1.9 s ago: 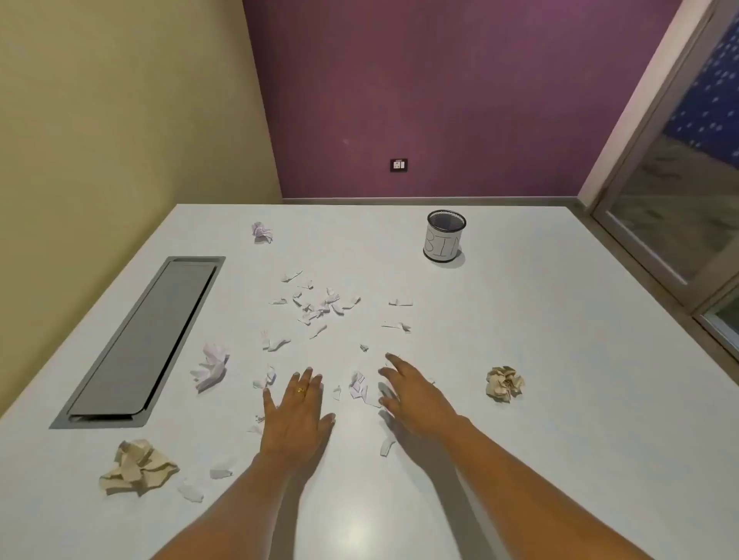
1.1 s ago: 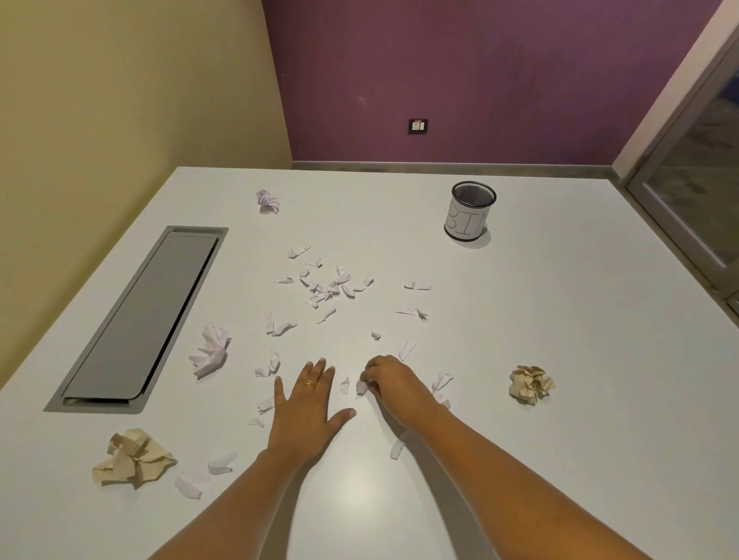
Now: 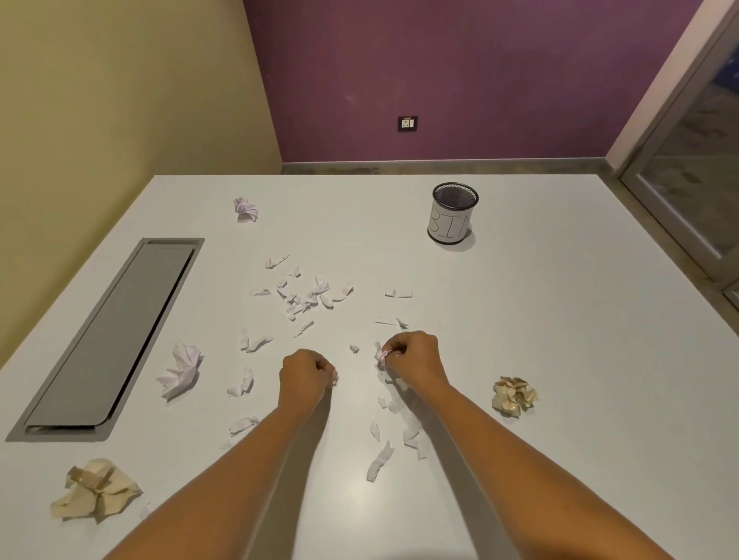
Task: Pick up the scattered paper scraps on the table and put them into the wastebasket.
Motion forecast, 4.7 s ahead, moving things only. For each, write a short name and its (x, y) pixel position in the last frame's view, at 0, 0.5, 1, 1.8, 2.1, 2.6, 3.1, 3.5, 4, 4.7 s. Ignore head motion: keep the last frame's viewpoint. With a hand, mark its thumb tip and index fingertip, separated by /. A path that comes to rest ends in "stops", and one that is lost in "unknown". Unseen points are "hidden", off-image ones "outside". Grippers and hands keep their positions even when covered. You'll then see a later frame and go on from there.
crumpled white paper scrap: (380, 356) (440, 234) (463, 190) hidden hidden hidden hidden hidden hidden hidden
small white paper scrap: (334, 379) (415, 231) (450, 192) hidden hidden hidden hidden hidden hidden hidden
bunch of thin white paper strips: (396, 308) (396, 308) (396, 308) (396, 308) (396, 308) (396, 308) (386, 308) (388, 305) (438, 198) hidden
left hand: (318, 375)/(332, 380) (413, 231)/(418, 232) (443, 188)/(442, 189) (380, 256)/(387, 250) (338, 318)/(350, 310) (325, 344)/(324, 323) (326, 346)/(325, 320) (327, 347)/(326, 322) (328, 345)/(328, 326) (333, 337)/(328, 327)
right hand: (402, 359)/(385, 357) (451, 234)/(439, 231) (469, 187)/(466, 184) (466, 215)/(455, 210) (441, 276)/(424, 271) (384, 319)/(386, 300) (391, 307)/(385, 300) (394, 301)/(389, 302) (444, 196)/(436, 193) (454, 196)/(448, 191)

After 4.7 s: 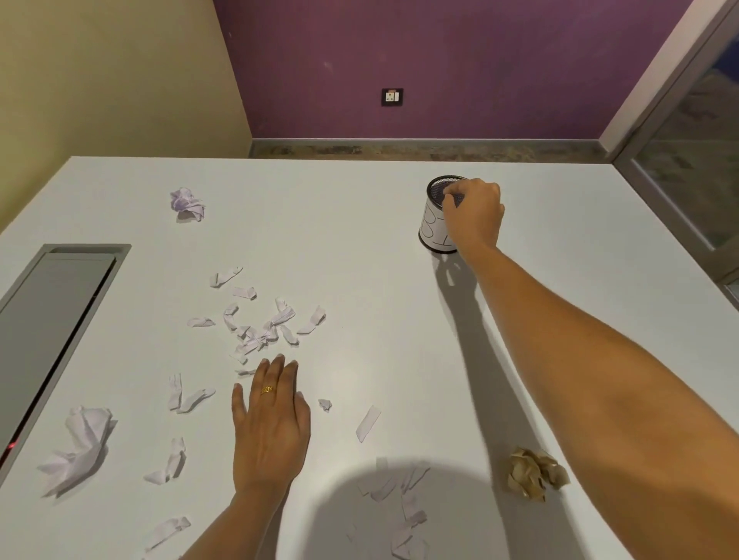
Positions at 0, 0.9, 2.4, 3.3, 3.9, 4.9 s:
flat white paper strip with small bit: (367, 423) hidden (386, 282) hidden hidden hidden
left hand: (296, 393)/(291, 370) (300, 392)/(290, 363) (300, 389)/(292, 365) (307, 392)/(291, 368) (304, 392)/(293, 366) (391, 484)/(383, 446)
right hand: (456, 195)/(448, 188) (349, 451)/(316, 398) (402, 283)/(382, 277) (472, 194)/(459, 186) (422, 382)/(414, 375) (416, 466)/(414, 459)

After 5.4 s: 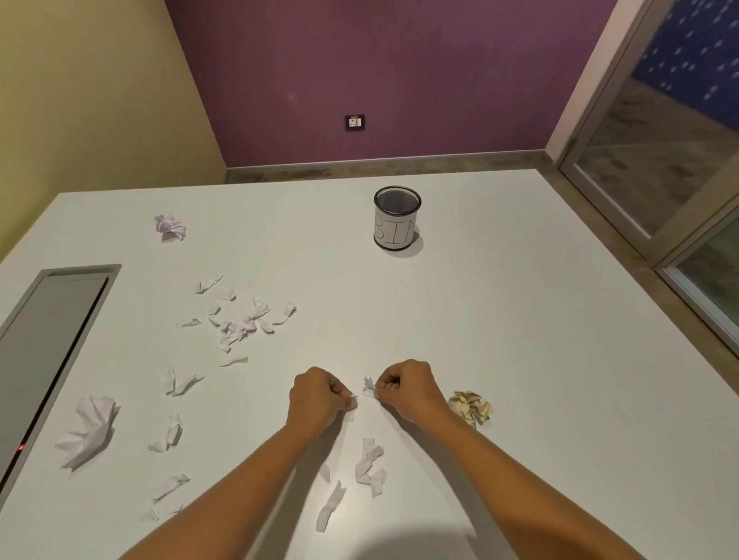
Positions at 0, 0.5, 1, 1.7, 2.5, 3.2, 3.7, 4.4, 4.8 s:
wide white paper scrap: (351, 403) (376, 231) (391, 191) hidden hidden hidden hidden hidden hidden
folded white paper scrap: (369, 386) (402, 232) (414, 190) hidden hidden hidden hidden hidden hidden
twisted white paper scrap: (371, 465) (371, 465) (371, 465) (371, 465) (362, 469) (375, 493) (375, 483) (367, 387) (380, 259)
long white paper strip: (330, 507) (330, 507) (330, 507) (330, 507) (330, 507) (321, 473) (317, 479) (324, 386) (354, 254)
left hand: (354, 401)/(347, 402) (378, 240)/(371, 233) (393, 192)/(388, 189) (357, 279)/(357, 276) (309, 476)/(300, 449) (331, 483)/(322, 473) (318, 475)/(304, 500) (329, 386)/(313, 401) (361, 261)/(348, 270)
right hand: (381, 387)/(379, 388) (412, 229)/(406, 233) (421, 191)/(416, 186) (406, 279)/(390, 278) (357, 483)/(361, 442) (389, 476)/(382, 477) (391, 475)/(388, 480) (383, 382)/(377, 384) (392, 259)/(393, 271)

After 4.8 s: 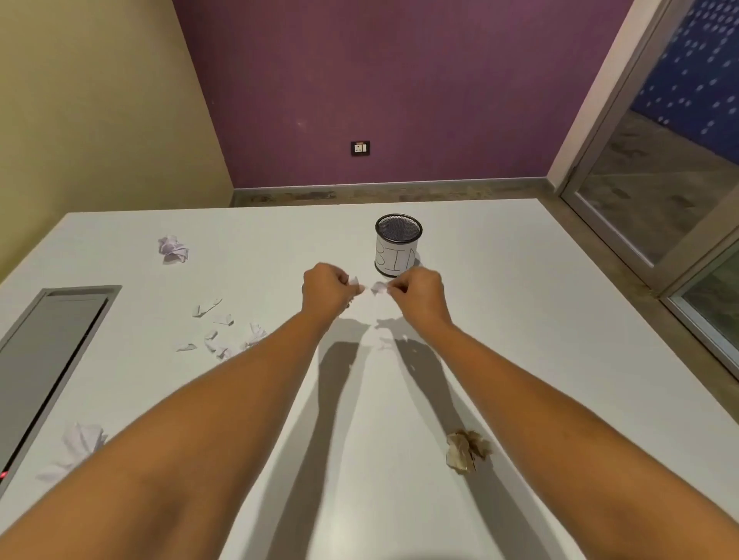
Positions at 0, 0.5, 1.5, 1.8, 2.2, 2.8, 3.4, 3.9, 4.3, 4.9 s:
twisted white paper scrap: (380, 288) (399, 228) hidden hidden hidden hidden hidden hidden hidden hidden
long white paper strip: (353, 283) (385, 218) hidden hidden hidden hidden hidden hidden hidden hidden
bent white paper strip: (150, 521) (150, 521) (150, 521) (150, 521) (150, 521) (150, 521) (150, 521) (154, 529) (172, 529) (283, 414)
left hand: (360, 290)/(347, 299) (390, 222)/(380, 230) (353, 279)/(354, 285) (322, 354)/(327, 358) (270, 418)/(274, 417) (140, 508)/(142, 489) outside/(130, 511) (147, 536)/(154, 525) (149, 532)/(160, 529) (264, 421)/(253, 438)
right hand: (392, 288)/(393, 300) (414, 226)/(409, 225) (395, 296)/(387, 294) (356, 378)/(349, 378) (320, 486)/(306, 467) (334, 478)/(322, 486) (202, 555)/(193, 555) outside (240, 539)/(236, 550) (375, 416)/(367, 422)

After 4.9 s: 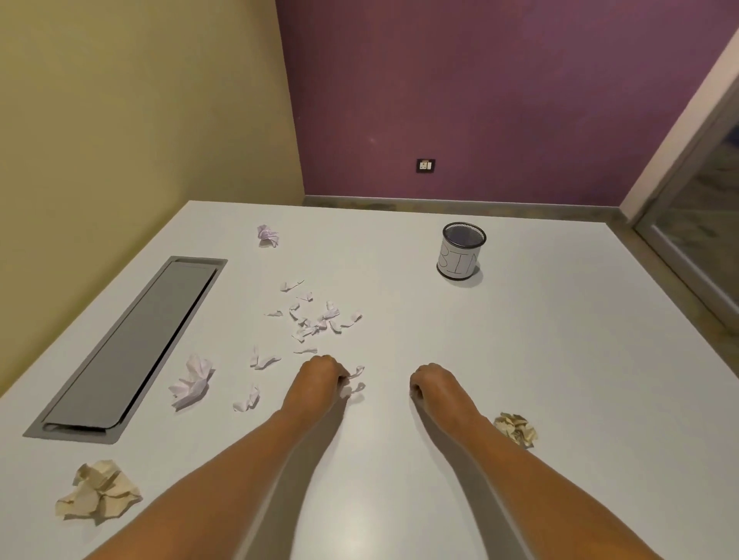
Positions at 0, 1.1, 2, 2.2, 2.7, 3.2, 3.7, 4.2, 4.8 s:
bent white paper strip: (354, 373) (462, 223) hidden hidden hidden hidden hidden hidden hidden
bunch of white paper scraps: (337, 318) (337, 318) (337, 318) (337, 318) (337, 318) (337, 318) (327, 315) (345, 318) (441, 227)
left hand: (338, 376)/(329, 387) (444, 226)/(446, 229) (414, 334)/(417, 323) (384, 363)/(382, 353) (357, 362)/(344, 343) (360, 365)/(346, 358) (357, 370)/(344, 369) stops
right hand: (430, 391)/(422, 396) (482, 225)/(470, 226) (447, 272)/(434, 269) (414, 300)/(401, 298) (359, 319)/(354, 315) (388, 298)/(376, 295) (327, 333)/(325, 299) (353, 309)/(349, 314) (452, 229)/(446, 225)

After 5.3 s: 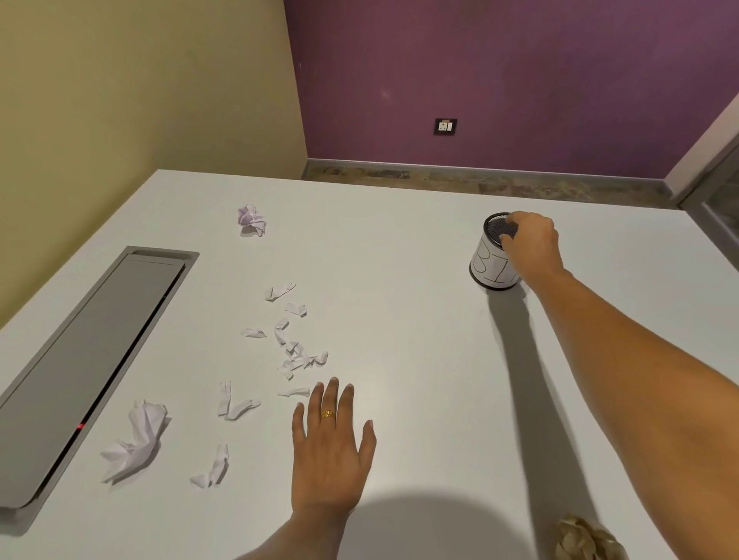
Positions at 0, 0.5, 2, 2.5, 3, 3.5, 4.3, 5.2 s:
pair of narrow white paper scraps: (284, 298) (284, 298) (361, 317) (487, 227) (502, 220) hidden hidden hidden
small bunch of twisted paper scraps: (318, 358) (318, 358) (318, 358) (318, 358) (318, 358) (318, 358) (320, 347) (467, 249)
right hand: (510, 234)/(510, 220) (379, 259)/(371, 255) (378, 315)/(368, 319) (501, 232)/(491, 225) (513, 226)/(510, 220) (402, 264)/(397, 257) (320, 346)/(315, 341) (471, 250)/(464, 247)

